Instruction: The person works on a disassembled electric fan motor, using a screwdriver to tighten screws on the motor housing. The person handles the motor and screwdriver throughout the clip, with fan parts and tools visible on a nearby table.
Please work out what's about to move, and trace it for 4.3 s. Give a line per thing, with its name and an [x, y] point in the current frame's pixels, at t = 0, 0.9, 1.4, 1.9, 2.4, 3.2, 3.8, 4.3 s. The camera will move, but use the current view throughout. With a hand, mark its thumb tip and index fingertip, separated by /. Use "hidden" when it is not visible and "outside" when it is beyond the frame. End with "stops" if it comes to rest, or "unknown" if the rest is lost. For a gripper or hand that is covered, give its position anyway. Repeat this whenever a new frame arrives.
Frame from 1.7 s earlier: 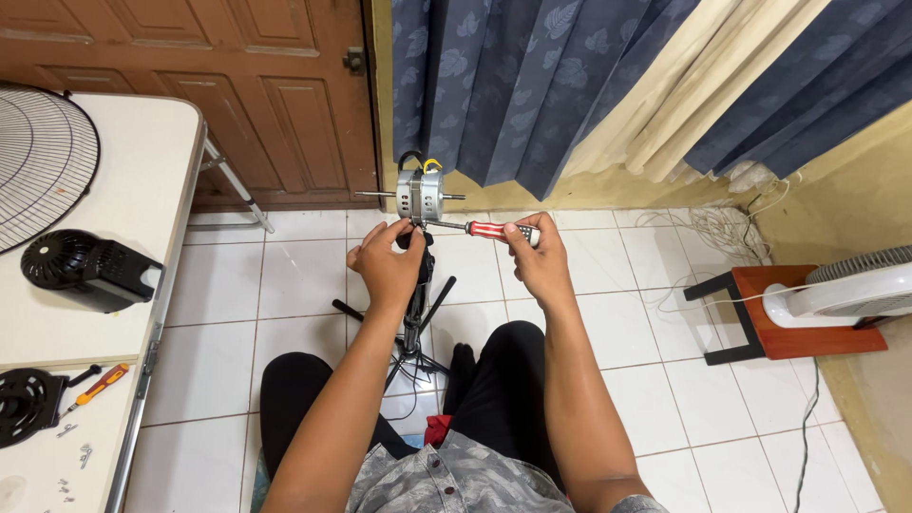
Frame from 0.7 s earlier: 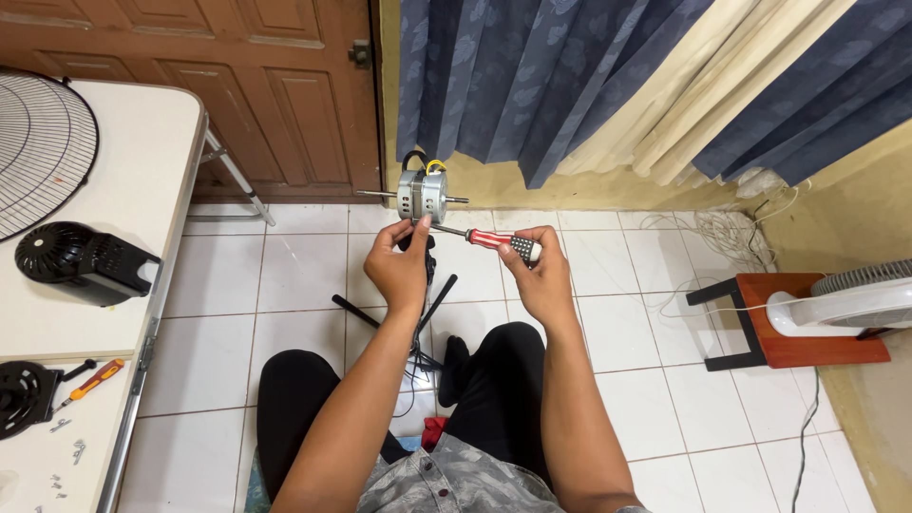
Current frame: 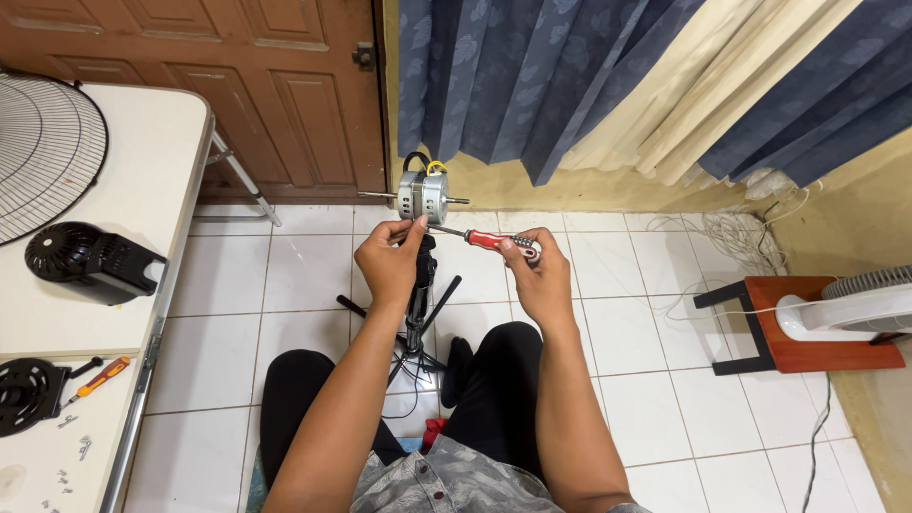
right hand: [501, 239]/[513, 242] [496, 247]/[514, 240] [501, 240]/[510, 255] [501, 245]/[517, 237] [491, 256]/[514, 242] [508, 245]/[515, 256] [504, 245]/[512, 254] [502, 234]/[503, 251]

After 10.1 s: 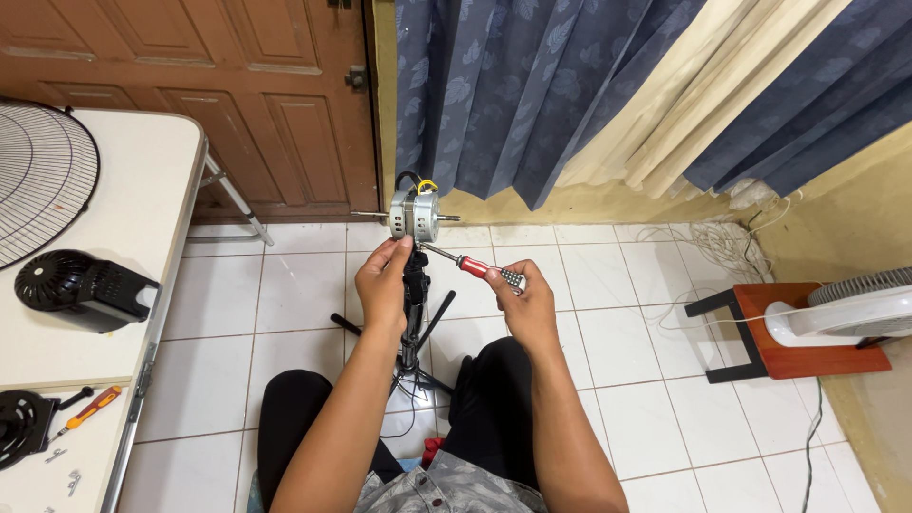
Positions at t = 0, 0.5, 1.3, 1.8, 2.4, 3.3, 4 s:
screwdriver with red-and-white flag-pattern handle: [475, 266] [473, 265] [472, 260] [474, 260] [478, 259] [482, 244] [483, 241]
right hand: [487, 270]/[501, 279] [485, 279]/[505, 276] [489, 268]/[502, 275] [492, 263]/[504, 272] [490, 267]/[507, 263] [501, 245]/[520, 242] [498, 245]/[518, 261]

